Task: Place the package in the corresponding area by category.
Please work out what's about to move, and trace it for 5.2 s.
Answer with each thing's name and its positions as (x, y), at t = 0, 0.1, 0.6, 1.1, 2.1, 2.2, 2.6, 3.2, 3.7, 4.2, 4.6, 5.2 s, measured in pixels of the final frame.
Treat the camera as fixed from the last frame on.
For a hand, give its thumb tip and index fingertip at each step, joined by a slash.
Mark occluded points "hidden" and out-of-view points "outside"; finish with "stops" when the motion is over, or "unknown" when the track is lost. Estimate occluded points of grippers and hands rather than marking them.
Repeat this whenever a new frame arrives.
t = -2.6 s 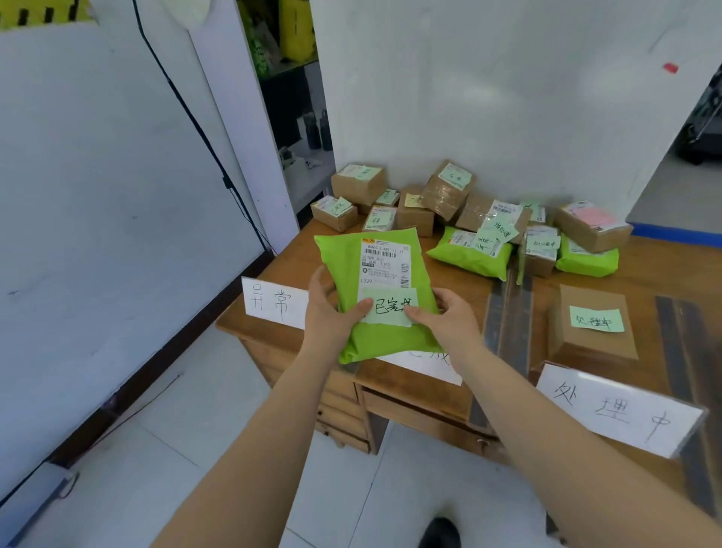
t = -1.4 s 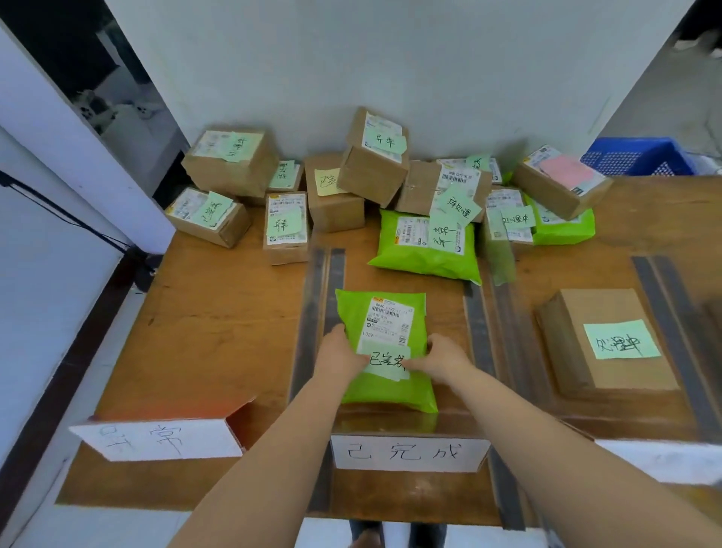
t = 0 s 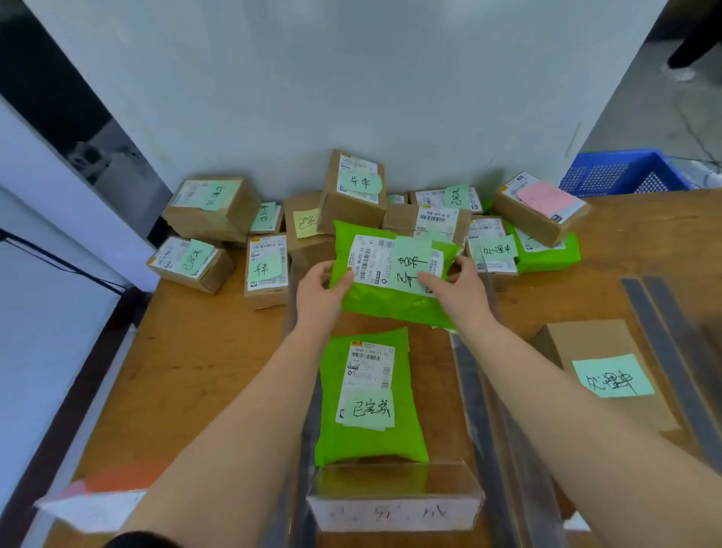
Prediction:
green mailer bag with 异常 note: (394, 275) (390, 277) (287, 361) (148, 424) (148, 377) (156, 380) (159, 387) stops
small narrow cardboard box with 异常 note: (266, 269) (266, 269) (266, 269) (266, 269) (266, 269) (266, 269) (266, 269) (262, 264) (259, 273) (240, 342) (229, 381) (228, 385)
green sticky note reading 待处理: (413, 255) (409, 252) (323, 291) (432, 269) stops
left hand: (351, 273)/(344, 265) (332, 275)/(330, 268) (195, 355)/(192, 356) (27, 374)/(22, 376) (119, 372)/(123, 353) (129, 373)/(132, 354) (133, 369)/(131, 357) (222, 270)/(219, 264) (226, 290)/(233, 280) (191, 370)/(208, 356) (182, 391)/(196, 372) (159, 282)/(159, 281)
right hand: (419, 268)/(452, 253) (419, 271)/(452, 251) (352, 320)/(365, 257) (185, 411)/(174, 376) (138, 390)/(180, 365) (146, 391)/(184, 368) (158, 392)/(203, 369) (241, 279)/(283, 266) (257, 280)/(282, 272) (226, 362)/(266, 350) (217, 393)/(263, 368) (188, 266)/(210, 248)

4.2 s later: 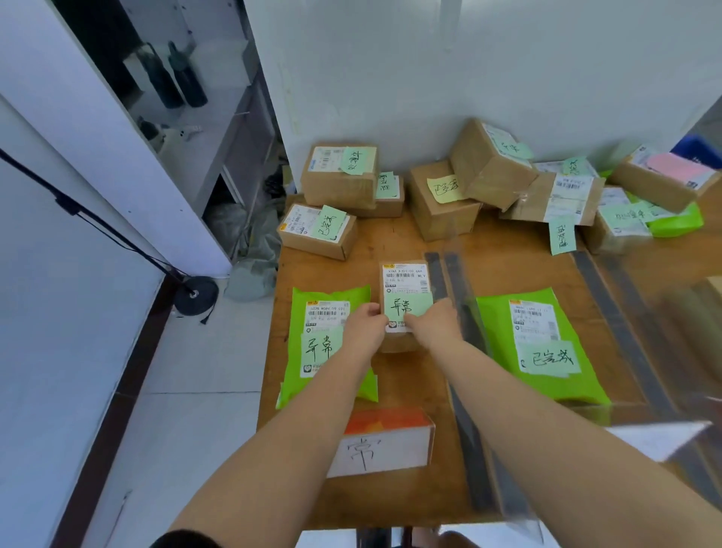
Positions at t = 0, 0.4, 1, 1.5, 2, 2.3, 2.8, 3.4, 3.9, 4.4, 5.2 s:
small narrow cardboard box with 异常 note: (406, 301) (403, 337) stops
small cardboard box with green 已完成 note: (318, 229) (318, 229) (314, 227) (311, 230) (309, 199) (407, 171) (666, 248) (615, 326) (615, 337) hidden hidden
left hand: (385, 322)/(390, 311) (382, 341)/(379, 327) (310, 244)/(301, 246) (316, 240)/(314, 239) (299, 230)/(302, 212) (389, 208)/(378, 180) (650, 295)/(629, 267) (621, 353)/(592, 334) (607, 330)/(581, 311) (443, 254)/(416, 231) (329, 165)/(314, 152)
right hand: (403, 318)/(432, 308) (401, 346)/(436, 324) (335, 229)/(348, 214) (328, 231)/(340, 222) (320, 223)/(338, 206) (420, 200)/(440, 197) (689, 281)/(702, 264) (646, 346)/(654, 335) (633, 335)/(640, 307) (486, 251)/(481, 210) (369, 157)/(380, 144)

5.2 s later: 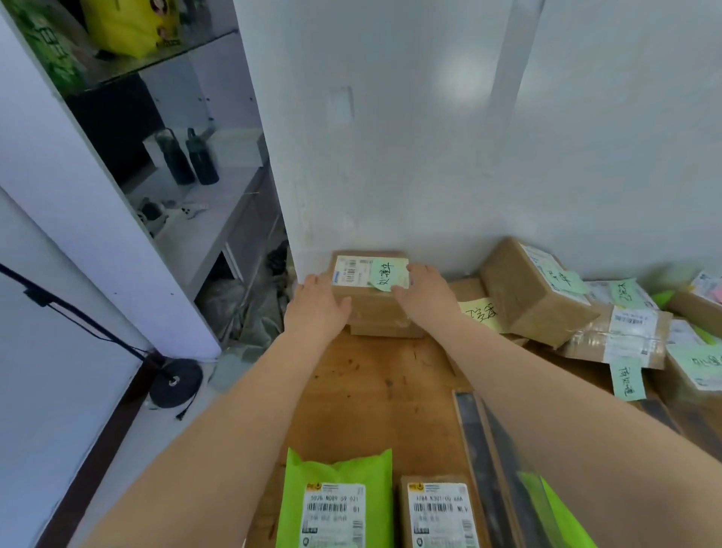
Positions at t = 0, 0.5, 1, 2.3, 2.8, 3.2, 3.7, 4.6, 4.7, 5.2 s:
cardboard box with shipping label and 处理中 note: (370, 285) (362, 292) (449, 334) hidden outside outside outside outside outside outside
left hand: (345, 293)/(327, 273) (337, 294)/(320, 286) (412, 346)/(386, 334) unknown
right hand: (394, 285)/(406, 266) (389, 291)/(407, 275) (514, 374)/(544, 342) unknown

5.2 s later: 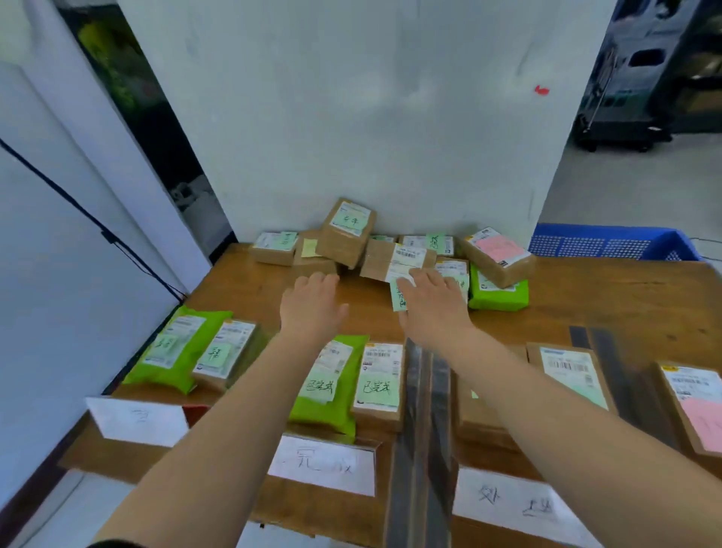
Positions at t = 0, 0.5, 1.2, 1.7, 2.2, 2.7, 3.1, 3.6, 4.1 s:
tall cardboard box with 异常 note: (346, 232) (346, 232) (348, 226) (292, 211) (239, 267) (253, 297) (241, 295) (248, 296) (248, 296)
left hand: (345, 297)/(336, 274) (279, 254)/(279, 237) (340, 223)/(330, 216) (274, 224)/(263, 211) (216, 272)/(216, 267) (230, 303)/(228, 300) (232, 283)/(232, 271) (298, 246)/(294, 243) (299, 244)/(296, 237)
right hand: (401, 304)/(398, 273) (327, 272)/(330, 255) (354, 225)/(366, 221) (303, 213)/(312, 207) (246, 267)/(255, 260) (262, 302)/(267, 299) (250, 280)/(267, 267) (317, 251)/(331, 245) (316, 244)/(327, 245)

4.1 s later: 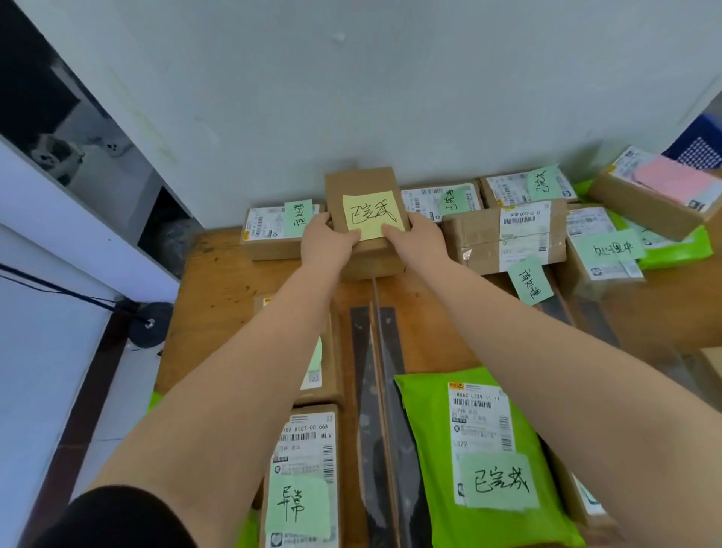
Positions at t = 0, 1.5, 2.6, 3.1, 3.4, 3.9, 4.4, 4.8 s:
cardboard box with yellow note: (368, 219) (450, 305) (442, 325) stops
long taped cardboard box: (507, 236) (507, 236) (507, 236) (508, 254) (503, 250) (478, 199) (462, 192) (450, 216)
green sticky note reading 待处理: (530, 280) (530, 280) (530, 280) (518, 315) (514, 314) (498, 326) (505, 323) (592, 283)
left hand: (358, 228)/(340, 215) (433, 336)/(413, 316) (445, 323)/(414, 298) (510, 268)/(489, 218) (507, 258)/(489, 211) (499, 214)/(450, 194) (486, 210)/(431, 203) (477, 242)/(420, 239)
right hand: (385, 223)/(393, 217) (487, 330)/(489, 306) (491, 316)/(496, 301) (513, 316)/(529, 295) (511, 317)/(530, 290) (530, 299)/(529, 290) (514, 304)/(512, 304) (575, 248)/(576, 233)

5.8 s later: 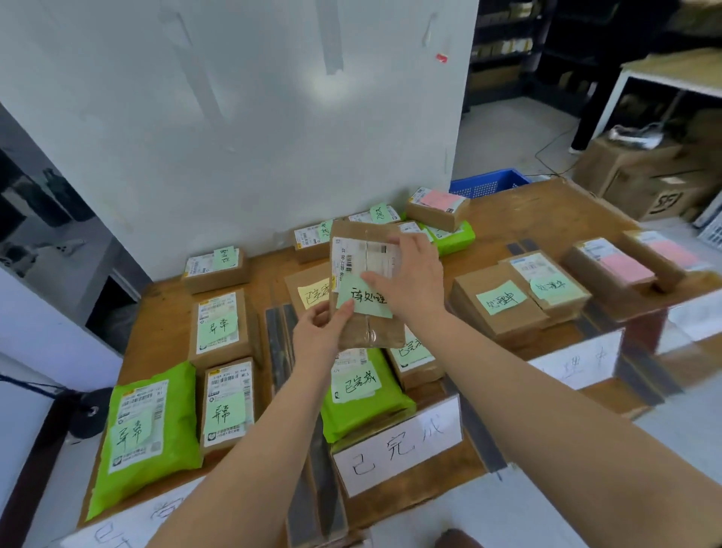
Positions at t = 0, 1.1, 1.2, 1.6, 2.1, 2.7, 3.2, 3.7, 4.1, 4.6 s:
long taped cardboard box: (368, 282) (685, 207) (671, 200) (632, 185) (581, 199) (564, 222) stops
green sticky note reading 待处理: (365, 296) (701, 213) (685, 205) (645, 184) (593, 196) (575, 219) stops
small cardboard box with pink note: (438, 208) (438, 208) (438, 208) (438, 208) (438, 208) (438, 208) (438, 208) (437, 208) (428, 215) (494, 176)
left hand: (352, 301)/(336, 301) (666, 213)/(645, 222) (657, 207)/(633, 216) (623, 189)/(619, 198) (578, 199)/(575, 205) (568, 215)/(554, 222) (534, 191)/(509, 186) (453, 210)/(436, 211) (439, 208)/(433, 214) (522, 176)/(508, 176)
right hand: (364, 269)/(388, 237) outside/(713, 205) (706, 198)/(700, 195) (661, 183)/(654, 178) (601, 195)/(588, 195) (578, 220)/(570, 218) (563, 181)/(546, 167) (471, 205)/(464, 195) (449, 204)/(449, 205) (539, 169)/(536, 164)

